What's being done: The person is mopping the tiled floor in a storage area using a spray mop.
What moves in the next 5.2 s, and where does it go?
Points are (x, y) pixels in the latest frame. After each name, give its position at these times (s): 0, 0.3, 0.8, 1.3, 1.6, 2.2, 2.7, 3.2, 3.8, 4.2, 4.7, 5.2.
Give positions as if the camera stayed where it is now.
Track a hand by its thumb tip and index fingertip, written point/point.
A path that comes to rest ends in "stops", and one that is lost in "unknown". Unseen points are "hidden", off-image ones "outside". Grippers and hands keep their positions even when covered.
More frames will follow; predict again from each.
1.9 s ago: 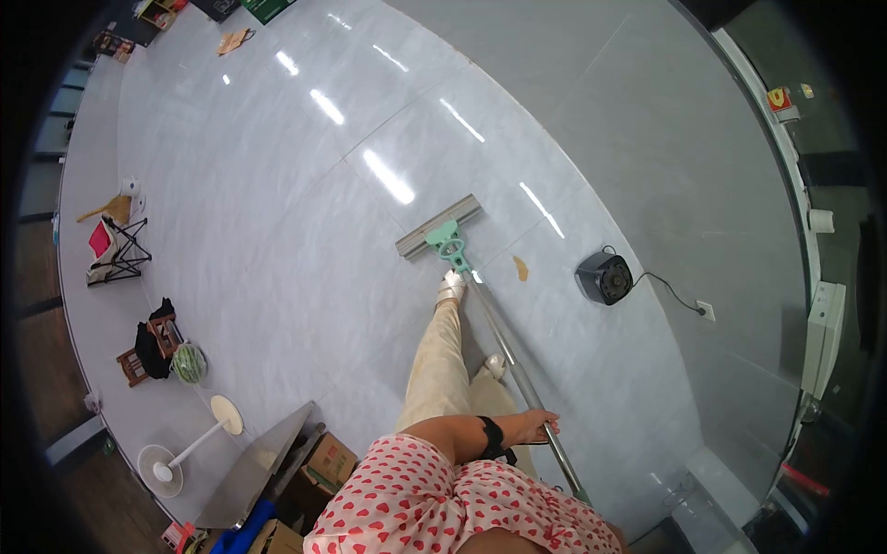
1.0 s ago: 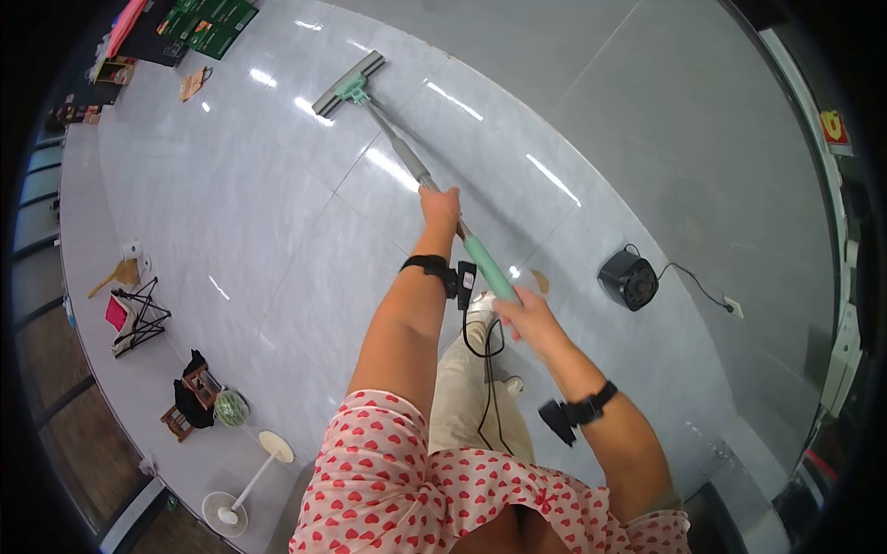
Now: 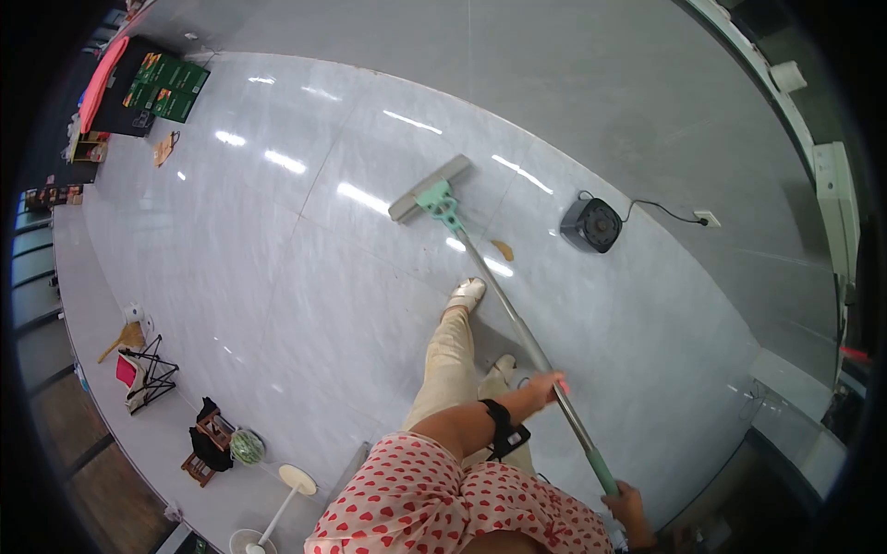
mint green sponge mop with metal pole: (507, 307) (416, 190) (400, 122) (487, 219) (526, 297) (511, 406) (536, 338) (525, 354) (496, 418) (485, 293) (432, 226) (552, 389)
left hand: (562, 373)/(562, 377) (462, 230)/(462, 234) (433, 146)/(436, 156) (510, 242)/(498, 245) (539, 324)/(528, 321) (511, 481)/(508, 481) (526, 373)/(521, 374) (516, 388)/(513, 391) (499, 480)/(496, 480) (501, 326)/(501, 329) (455, 245)/(456, 255) (575, 416)/(573, 421)
right hand: (605, 498)/(609, 488) (532, 342)/(534, 339) (503, 226)/(500, 221) (567, 417)/(566, 400) (546, 493)/(546, 478) outside (484, 512)/(489, 503) (471, 521)/(476, 512) outside (515, 484)/(519, 479) (507, 409)/(509, 404) (605, 534)/(607, 529)

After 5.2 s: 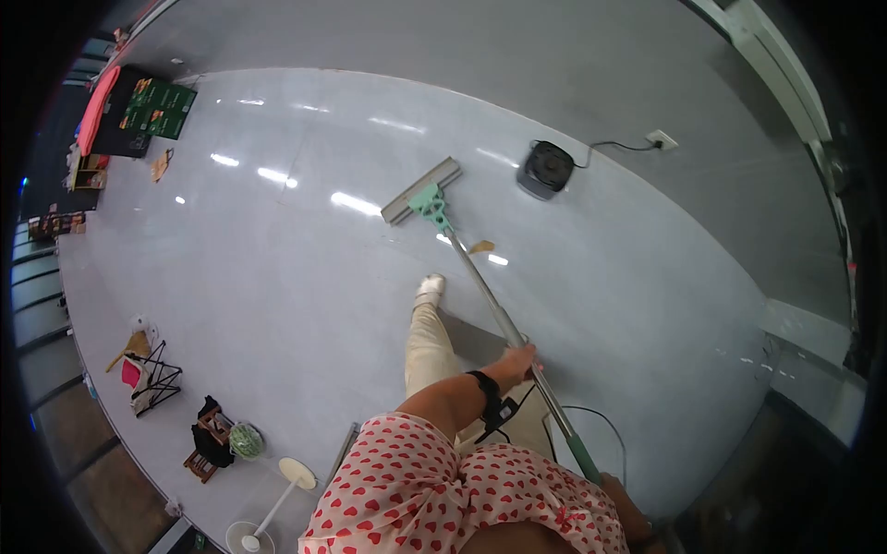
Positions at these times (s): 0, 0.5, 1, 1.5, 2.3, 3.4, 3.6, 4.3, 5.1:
mint green sponge mop with metal pole: (498, 309) (577, 382) (414, 269) (447, 302) (658, 361) (578, 383) (662, 389) (575, 416) (634, 440)
left hand: (534, 345)/(534, 352) (610, 428)/(609, 431) (462, 281)/(467, 288) (499, 307)/(504, 311) (706, 379)/(707, 385) (607, 364)/(610, 365) (697, 375)/(704, 379) (608, 395)/(611, 390) (657, 409)/(659, 405)
right hand: (586, 487)/(590, 482) (647, 552)/(656, 535) (583, 433)/(580, 396) (630, 413)/(616, 376) (774, 449)/(773, 430) (716, 424)/(705, 406) (776, 421)/(771, 404) (715, 428)/(704, 416) (752, 425)/(741, 417)

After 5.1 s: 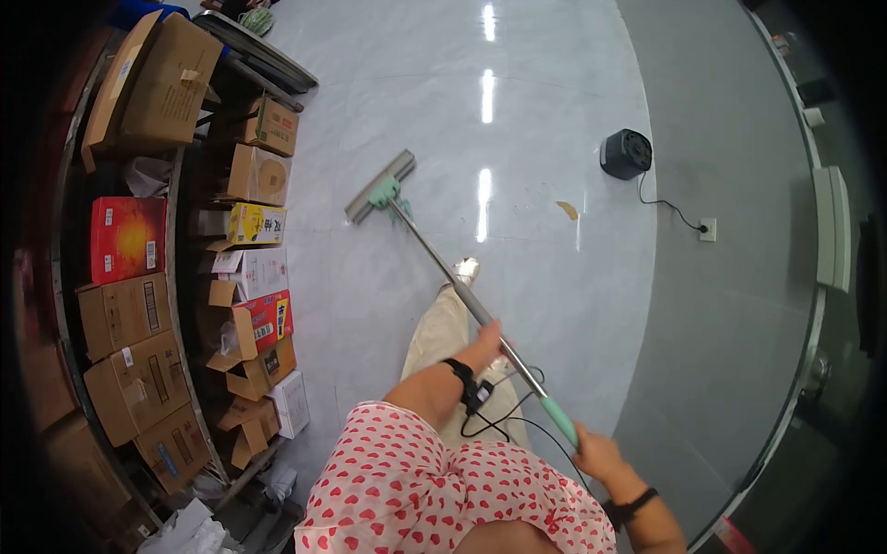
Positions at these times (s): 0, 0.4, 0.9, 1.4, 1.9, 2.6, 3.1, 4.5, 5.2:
mint green sponge mop with metal pole: (459, 287) (504, 370) (357, 229) (492, 312) (578, 391) (614, 300) (596, 383) (627, 381) (656, 338)
left hand: (498, 318)/(498, 327) (551, 407)/(551, 414) (394, 248)/(397, 255) (527, 334)/(528, 338) (594, 427)/(592, 430) (611, 346)/(608, 351) (599, 439)/(592, 444) (607, 413)/(605, 416) (631, 362)/(630, 363)
right hand: (576, 454)/(576, 424) (612, 522)/(618, 498) (466, 365)/(463, 333) (610, 468)/(612, 440) (627, 538)/(633, 522) (634, 478)/(642, 454) (603, 548)/(607, 540) (589, 530)/(603, 514) (623, 487)/(636, 471)

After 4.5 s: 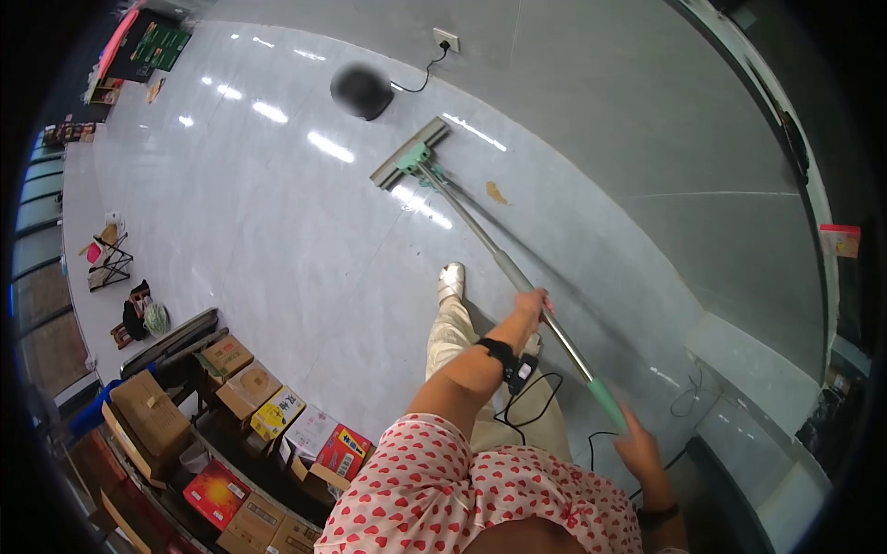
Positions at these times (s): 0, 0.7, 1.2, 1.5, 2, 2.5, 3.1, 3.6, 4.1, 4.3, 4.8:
mint green sponge mop with metal pole: (500, 258) (460, 199) (577, 308) (620, 399) (542, 290) (463, 274) (635, 424) (537, 357) (423, 359) (477, 397) (636, 459)
left hand: (544, 291)/(545, 297) (500, 229)/(500, 232) (598, 351)/(598, 355) (636, 439)/(632, 440) (572, 322)/(573, 327) (493, 280)/(494, 286) (665, 440)/(665, 447) (575, 368)/(578, 375) (454, 349)/(431, 353) (507, 379)/(480, 383) (673, 464)/(673, 467)
right hand: (620, 439)/(627, 406) (600, 371)/(602, 337) (642, 491)/(648, 468) outside/(662, 540) (628, 466)/(636, 441) (593, 426)/(594, 396) (709, 528)/(714, 514) (646, 469)/(650, 446) (538, 451)/(535, 431) (597, 484)/(593, 462) (715, 529)/(717, 515)

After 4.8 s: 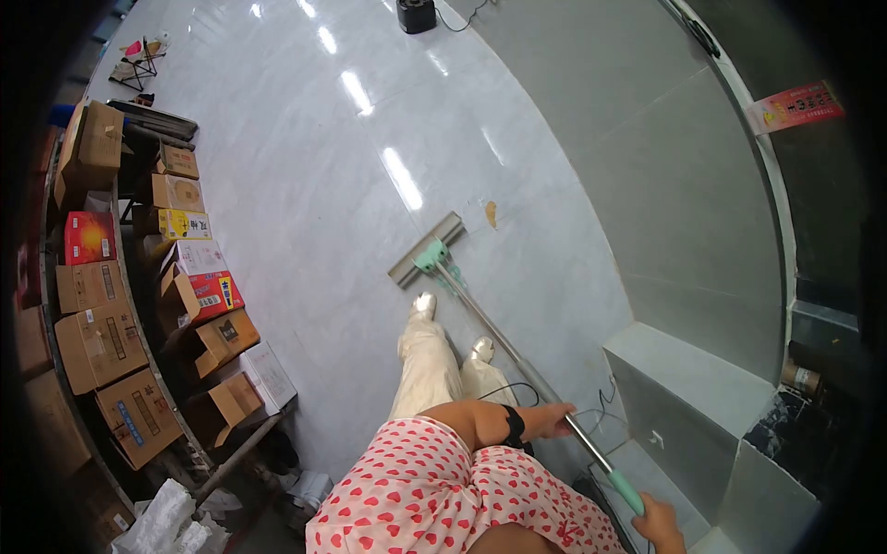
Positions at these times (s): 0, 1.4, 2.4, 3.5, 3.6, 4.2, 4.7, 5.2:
mint green sponge mop with metal pole: (523, 364) (427, 352) (534, 267) (604, 408) (602, 415) (557, 465) (514, 503) (572, 396)
left hand: (573, 407)/(572, 413) (467, 365)/(459, 367) (532, 290)/(530, 297) (588, 442)/(582, 436) (584, 450)/(579, 444) (524, 494)/(519, 486) (486, 542)/(482, 538) (545, 428)/(541, 432)
right hand: (636, 520)/(640, 496) (549, 487)/(545, 461) (569, 438)/(580, 415) (572, 538)/(583, 525) (564, 543)/(574, 531) outside outside (520, 538)/(536, 523)

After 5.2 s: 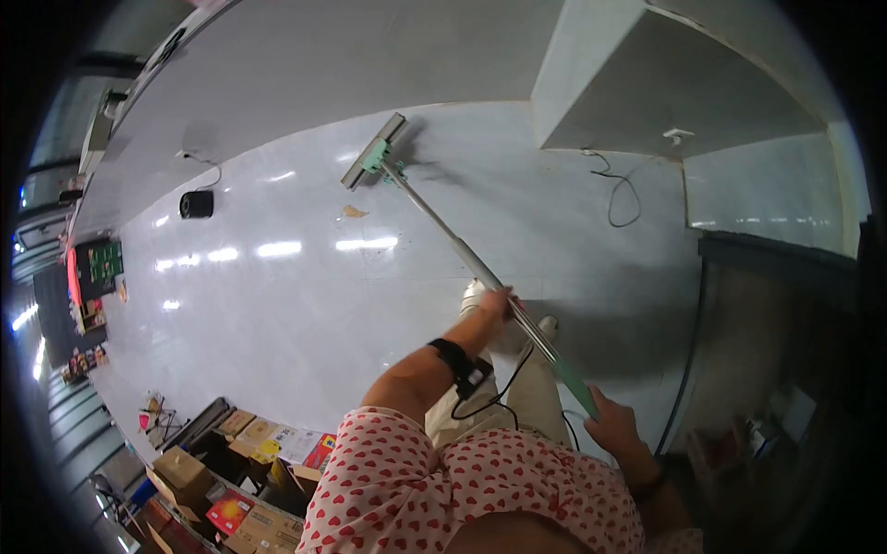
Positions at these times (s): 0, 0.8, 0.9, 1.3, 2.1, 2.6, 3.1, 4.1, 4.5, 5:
mint green sponge mop with metal pole: (459, 247) (445, 262) (490, 280) (504, 291) (503, 272) (586, 335) (411, 207) (649, 322) (692, 341) (584, 248)
left hand: (509, 287)/(511, 293) (491, 273)/(495, 278) (541, 297)/(546, 301) (556, 322)/(557, 324) (534, 295)/(532, 300) (624, 379)/(619, 379) (438, 217)/(441, 228) (676, 322)/(675, 329) (727, 353)/(724, 359) (606, 261)/(602, 264)
right hand: (591, 419)/(593, 386) (629, 392)/(618, 360) (671, 413)/(667, 384) (648, 447)/(651, 423) (618, 436)/(623, 407) (667, 499)/(673, 478) (549, 323)/(543, 293) (777, 393)/(776, 373) (788, 431)/(791, 416) (705, 360)/(701, 340)

